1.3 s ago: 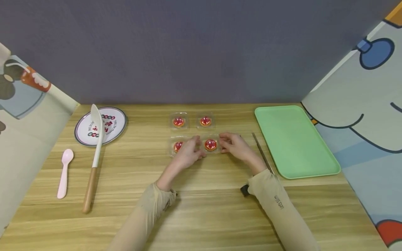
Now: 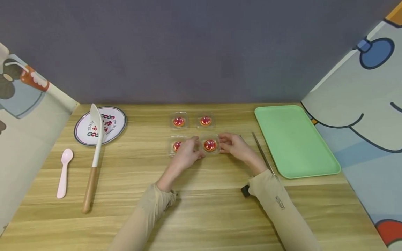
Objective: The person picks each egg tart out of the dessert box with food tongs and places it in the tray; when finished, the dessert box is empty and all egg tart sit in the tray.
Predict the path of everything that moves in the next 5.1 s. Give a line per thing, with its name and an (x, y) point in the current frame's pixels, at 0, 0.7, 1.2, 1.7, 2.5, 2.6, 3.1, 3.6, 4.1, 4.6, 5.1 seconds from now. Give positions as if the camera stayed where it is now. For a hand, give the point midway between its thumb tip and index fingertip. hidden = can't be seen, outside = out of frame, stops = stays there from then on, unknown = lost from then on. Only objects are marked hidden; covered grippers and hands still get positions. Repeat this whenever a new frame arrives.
clear plastic dessert box lid: (210, 144) (210, 144) (210, 144) (209, 143) (208, 142) (208, 141) (209, 135) (212, 137) (220, 143) (229, 151) (231, 155)
left hand: (203, 147) (203, 148) (203, 146) (202, 146) (201, 145) (201, 144) (201, 136) (202, 136) (210, 139) (221, 150) (225, 154)
right hand: (220, 140) (221, 141) (220, 141) (219, 141) (220, 139) (220, 138) (223, 131) (226, 130) (234, 133) (240, 145) (242, 149)

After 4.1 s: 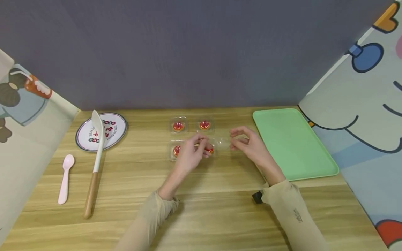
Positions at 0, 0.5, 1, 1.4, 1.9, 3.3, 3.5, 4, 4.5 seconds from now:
clear plastic dessert box lid: (219, 146) (229, 154) (231, 158) (232, 161) stops
left hand: (210, 142) (221, 153) (225, 158) (226, 159) (225, 161) (162, 145) (163, 147) (167, 151) (168, 152)
right hand: (233, 137) (239, 148) (241, 152) (242, 155) (242, 156) (211, 144) (199, 142) (188, 142) (189, 146)

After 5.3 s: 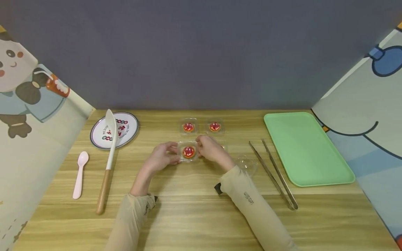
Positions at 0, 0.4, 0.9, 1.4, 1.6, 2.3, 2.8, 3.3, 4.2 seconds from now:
clear plastic dessert box lid: (188, 151) (188, 151) (188, 151) (188, 152) (188, 152) (187, 151) (184, 147) (172, 139) (153, 143)
left hand: (180, 153) (179, 152) (180, 152) (180, 152) (180, 152) (177, 151) (173, 150) (161, 140) (142, 141)
right hand: (199, 149) (198, 146) (198, 146) (197, 147) (199, 146) (197, 143) (192, 140) (184, 130) (162, 138)

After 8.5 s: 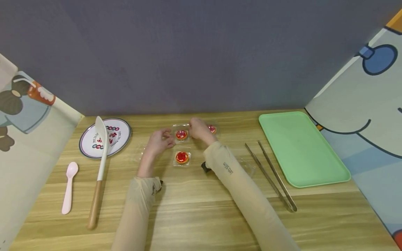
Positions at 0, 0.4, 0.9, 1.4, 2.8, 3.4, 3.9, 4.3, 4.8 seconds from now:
clear plastic dessert box lid: (182, 134) (182, 134) (183, 132) (182, 131) (163, 119) (160, 121) (158, 123) (156, 126) (155, 132)
left hand: (173, 135) (173, 135) (175, 135) (176, 134) (154, 125) (149, 122) (144, 119) (144, 126) (144, 132)
right hand: (194, 131) (193, 130) (193, 131) (193, 126) (175, 113) (174, 109) (169, 116) (168, 122) (164, 128)

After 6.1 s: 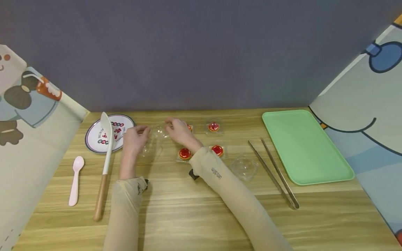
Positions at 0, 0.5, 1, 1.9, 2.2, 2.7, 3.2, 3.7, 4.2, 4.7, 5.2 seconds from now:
left hand: (149, 128) (151, 125) (175, 123) (208, 130) (209, 130) (208, 132) (206, 132) stops
right hand: (166, 123) (176, 117) (204, 111) (226, 117) (224, 120) (225, 122) (223, 127) (222, 124) (222, 126) (222, 125) (223, 121)

